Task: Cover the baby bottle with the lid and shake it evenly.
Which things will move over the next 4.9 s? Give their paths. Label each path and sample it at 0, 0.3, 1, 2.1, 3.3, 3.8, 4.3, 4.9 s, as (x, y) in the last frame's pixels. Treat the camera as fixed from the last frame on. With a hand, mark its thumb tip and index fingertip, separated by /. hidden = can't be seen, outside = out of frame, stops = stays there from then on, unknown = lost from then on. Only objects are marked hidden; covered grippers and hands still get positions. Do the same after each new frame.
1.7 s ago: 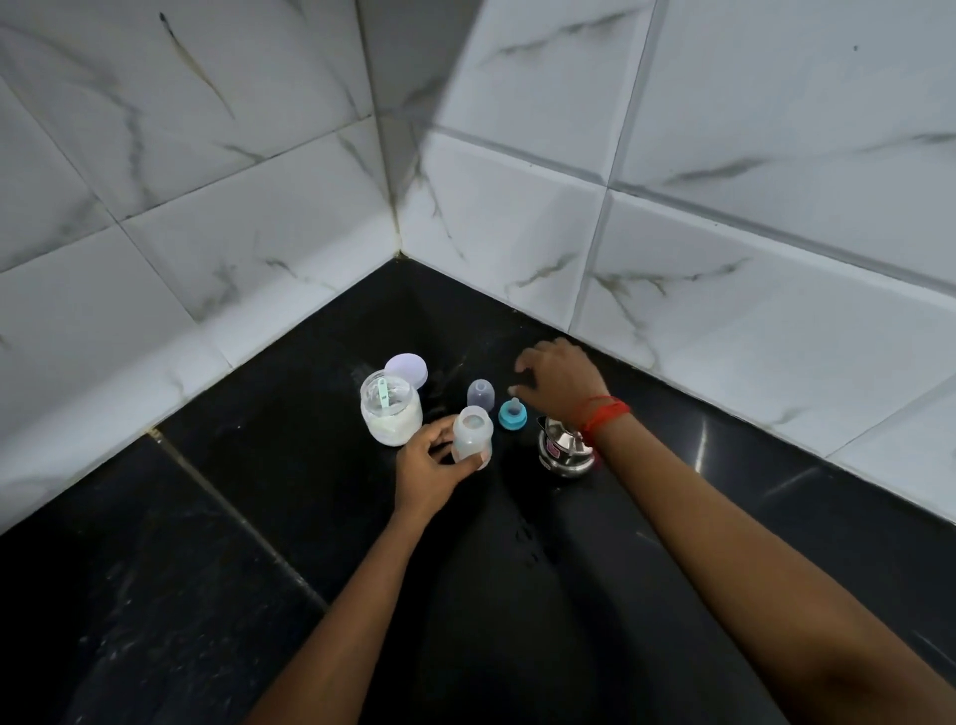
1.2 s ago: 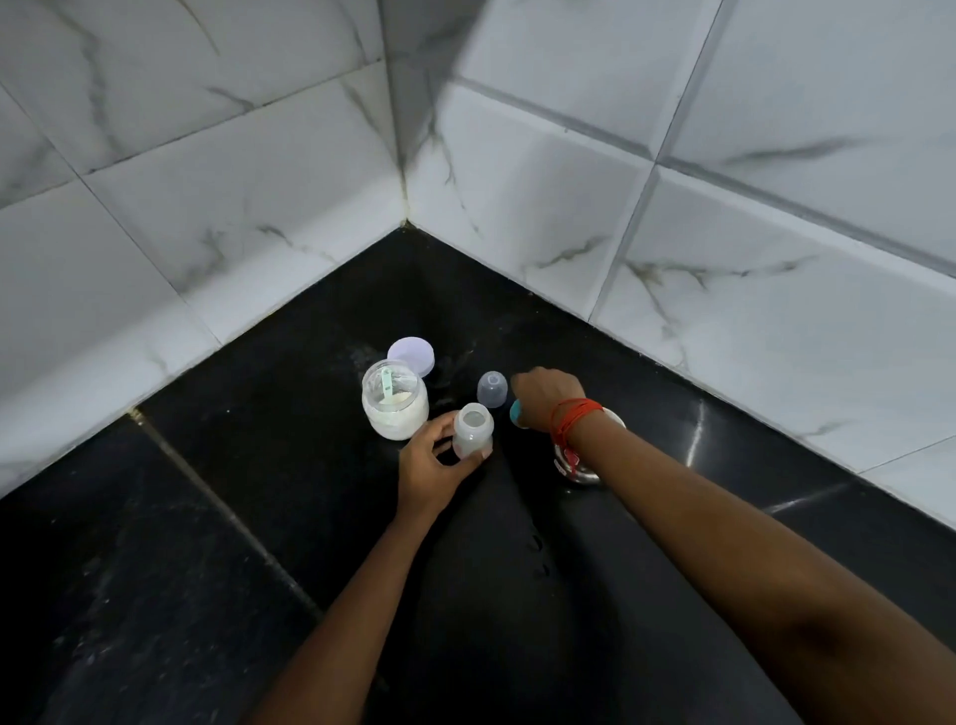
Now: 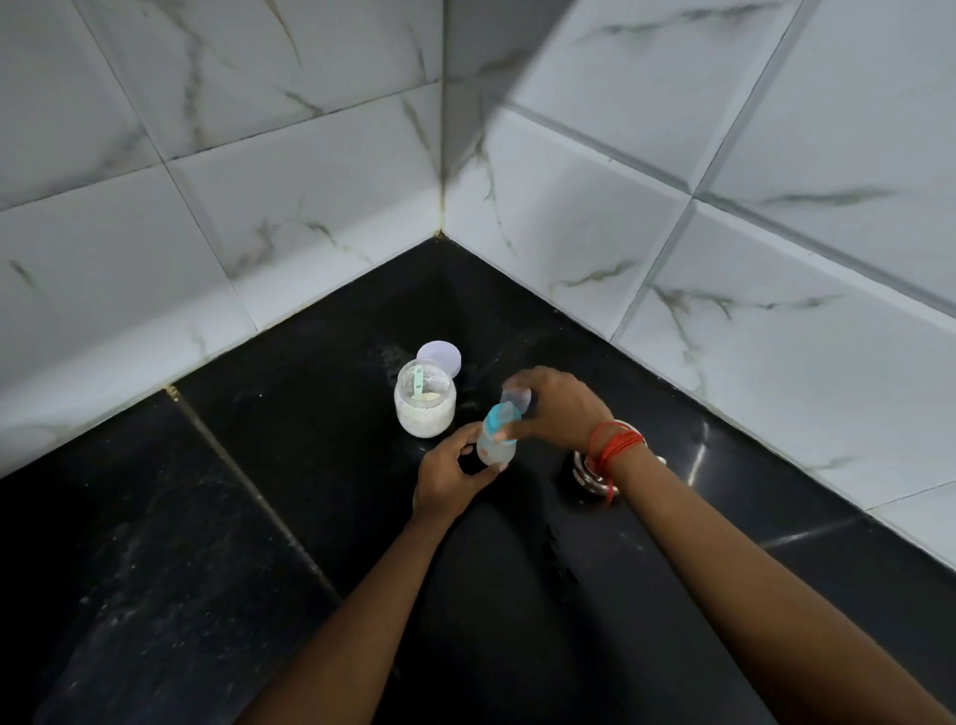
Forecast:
clear patterned baby bottle: (496, 445) (494, 445) (496, 445) (495, 450) (495, 451) (493, 450) (494, 464) (551, 461)
blue bottle ring with nipple: (502, 419) (497, 418) (502, 423) (500, 426) (498, 433) (498, 432) (501, 440) (593, 430)
clear dome bottle cap: (515, 396) (515, 396) (515, 396) (517, 396) (501, 423) (500, 422) (502, 423) (607, 404)
left hand: (503, 467)/(492, 429) (510, 462)/(490, 422) (507, 464)/(494, 427) (510, 470)/(484, 442) (511, 470)/(483, 450) (507, 471)/(483, 452) (496, 492)/(465, 443) (494, 512)/(459, 459)
right hand: (495, 426)/(504, 396) (493, 438)/(492, 400) (495, 445)/(499, 408) (531, 406)/(510, 380) (506, 426)/(484, 407) (493, 445)/(488, 412) (481, 458)/(489, 428) (628, 385)/(553, 408)

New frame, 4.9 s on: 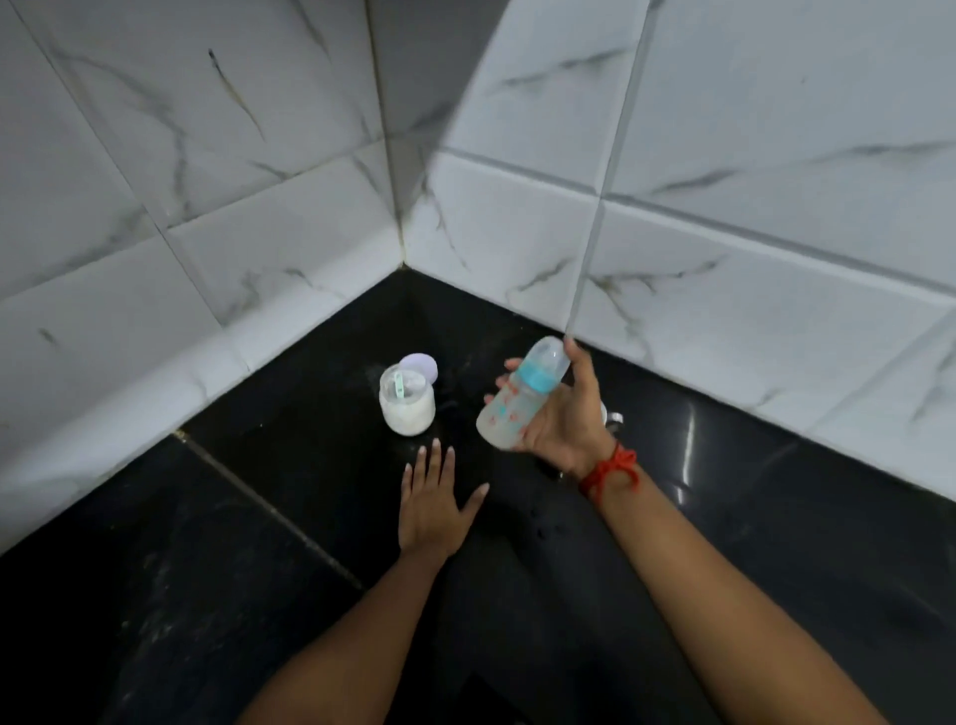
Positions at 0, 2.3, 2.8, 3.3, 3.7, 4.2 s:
clear patterned baby bottle: (512, 410) (514, 463) (546, 413) (572, 395) (558, 412) (585, 373)
blue bottle ring with nipple: (538, 375) (528, 434) (594, 387) (627, 382) (609, 385) (643, 352)
clear dome bottle cap: (548, 357) (538, 410) (621, 379) (652, 379) (638, 373) (671, 346)
right hand: (559, 336)/(507, 368) (547, 420)/(507, 425) (547, 388)/(512, 373) (598, 369)/(546, 383) (589, 368)/(549, 381) (616, 334)/(555, 360)

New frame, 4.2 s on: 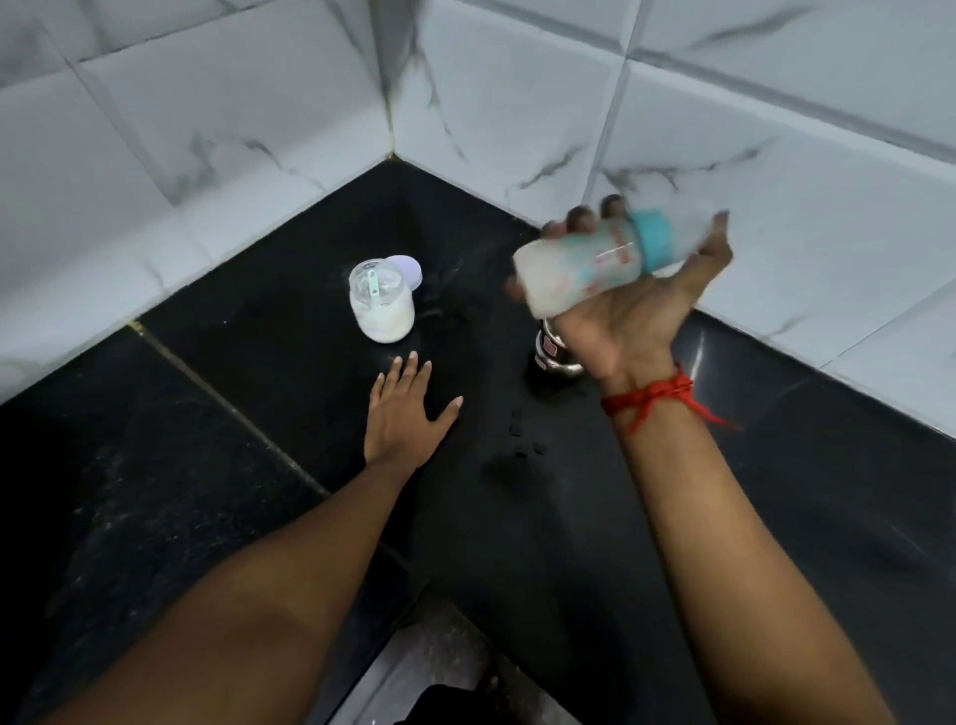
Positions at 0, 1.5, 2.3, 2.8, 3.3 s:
clear patterned baby bottle: (577, 266) hidden hidden (506, 377) (546, 334)
blue bottle ring with nipple: (651, 241) hidden hidden (532, 342) (620, 309)
clear dome bottle cap: (689, 230) hidden hidden (552, 310) (657, 300)

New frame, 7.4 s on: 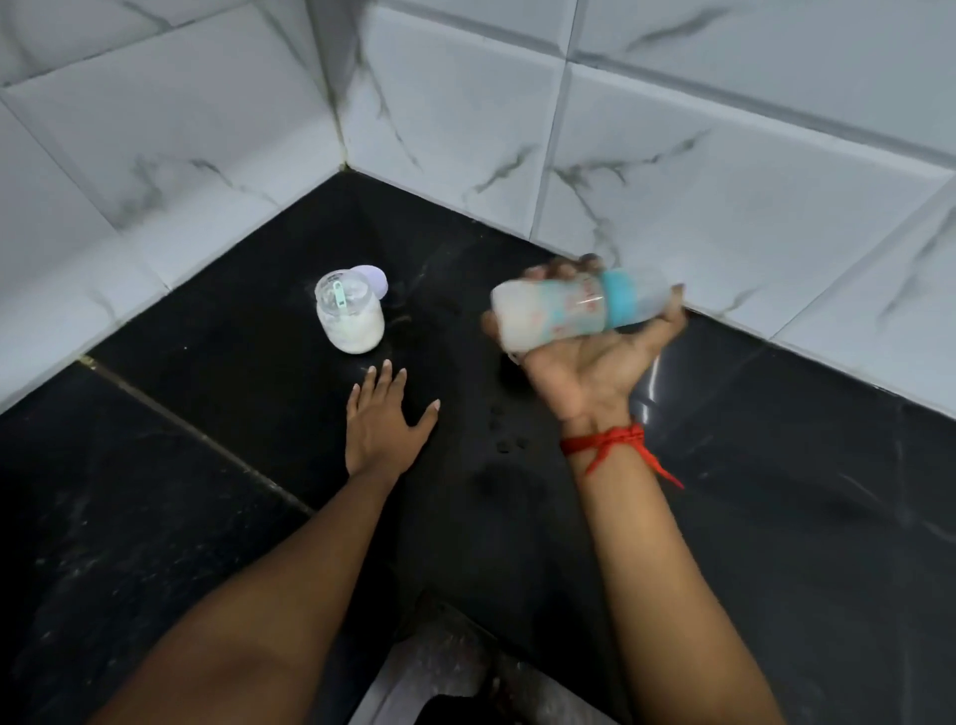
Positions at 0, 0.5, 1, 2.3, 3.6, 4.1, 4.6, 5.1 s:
clear patterned baby bottle: (548, 311) (516, 347) (482, 385) (568, 317) (507, 418) (525, 391) (543, 364) (575, 337)
blue bottle ring with nipple: (618, 297) (571, 322) (524, 347) (631, 306) (515, 387) (554, 359) (593, 332) (639, 315)
clear dome bottle cap: (650, 293) (601, 305) (552, 318) (662, 303) (524, 357) (574, 334) (625, 311) (672, 307)

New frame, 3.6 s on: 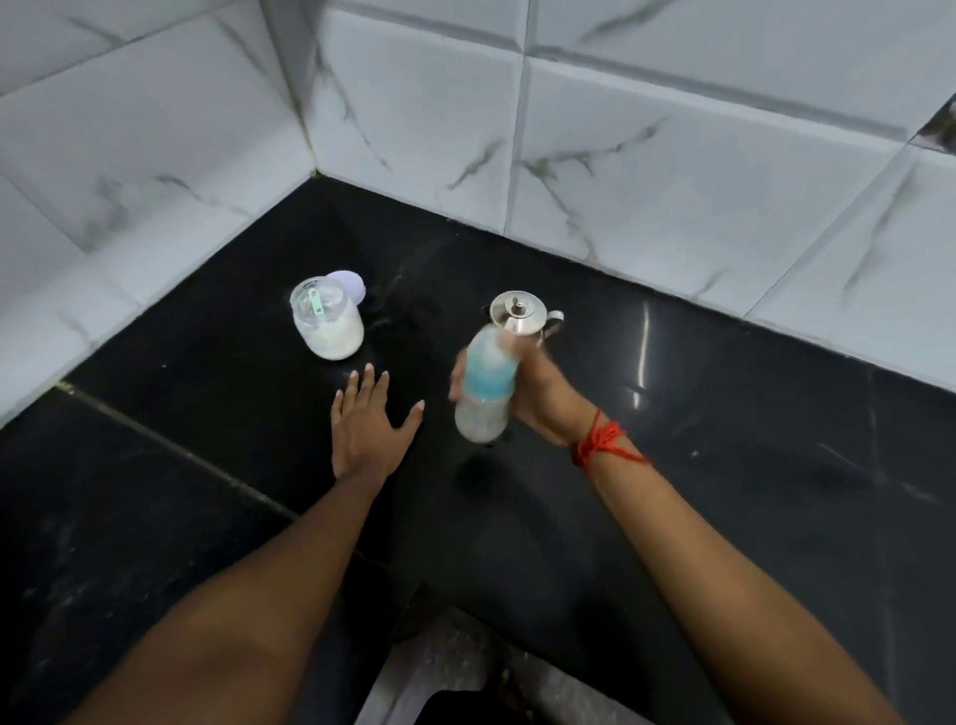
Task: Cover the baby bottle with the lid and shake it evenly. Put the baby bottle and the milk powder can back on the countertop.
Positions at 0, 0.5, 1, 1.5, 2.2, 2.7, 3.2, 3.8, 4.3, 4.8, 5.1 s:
clear patterned baby bottle: (482, 413) (499, 385) (515, 358) (544, 329) (557, 332) (559, 321) (496, 370) (470, 362) (440, 341) stops
blue bottle ring with nipple: (488, 381) (524, 352) (560, 321) (604, 303) (622, 314) (625, 309) (528, 327) (472, 317) (434, 318) stops
clear dome bottle cap: (493, 351) (540, 326) (588, 299) (633, 292) (650, 306) (653, 304) (545, 302) (475, 287) (432, 303) stops
left hand: (415, 403)/(378, 374) (414, 402)/(378, 373) (416, 401)/(379, 372) (417, 401)/(380, 374) (417, 401)/(380, 373) (416, 402)/(379, 375) (416, 401)/(378, 373) (415, 401)/(378, 372) (416, 399)/(379, 372) (396, 392)/(367, 373) (361, 353)/(288, 335)

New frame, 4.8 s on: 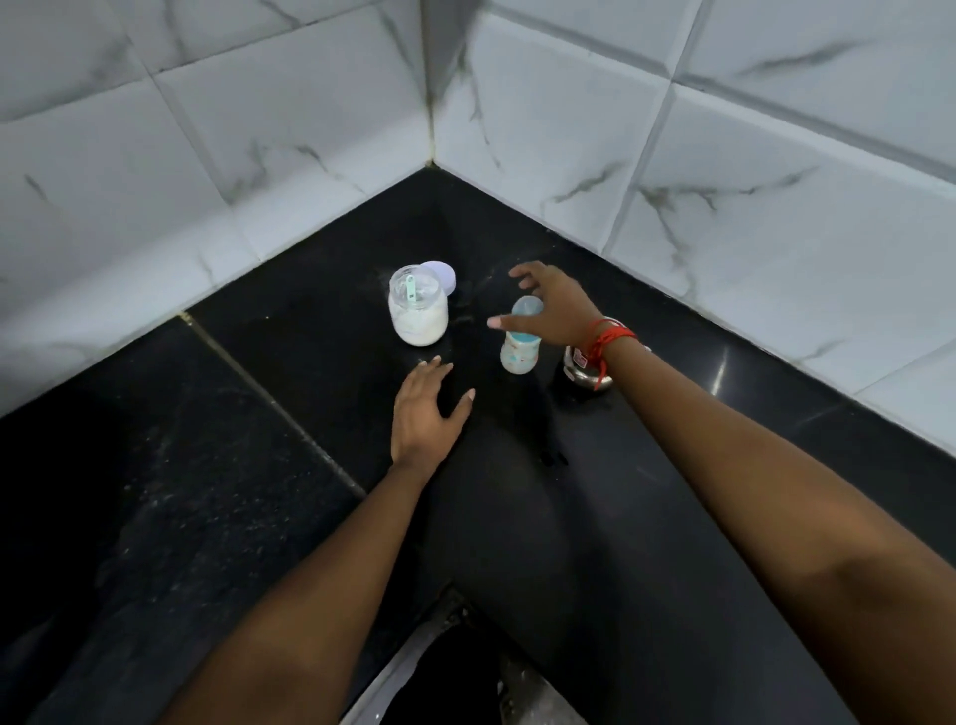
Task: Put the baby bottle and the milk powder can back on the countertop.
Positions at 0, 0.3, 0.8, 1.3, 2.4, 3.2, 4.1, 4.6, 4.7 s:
round lavender jar lid: (436, 277) (436, 277) (428, 275) (428, 235) (415, 282) (412, 289) (420, 285) stops
left hand: (468, 390)/(445, 366) (444, 345)/(381, 313) (441, 336)/(404, 290) (442, 338)/(400, 295) (441, 339)/(397, 299) (440, 342)/(399, 300) (439, 387)/(401, 357) (464, 460)/(441, 432) (463, 459)/(442, 430)
right hand: (493, 322)/(511, 278) (464, 262)/(466, 232) (429, 285)/(423, 277) (433, 250)/(415, 213) (418, 295)/(398, 262) (415, 307)/(392, 272) (474, 333)/(471, 312) (591, 388)/(622, 344) (592, 384)/(634, 330)

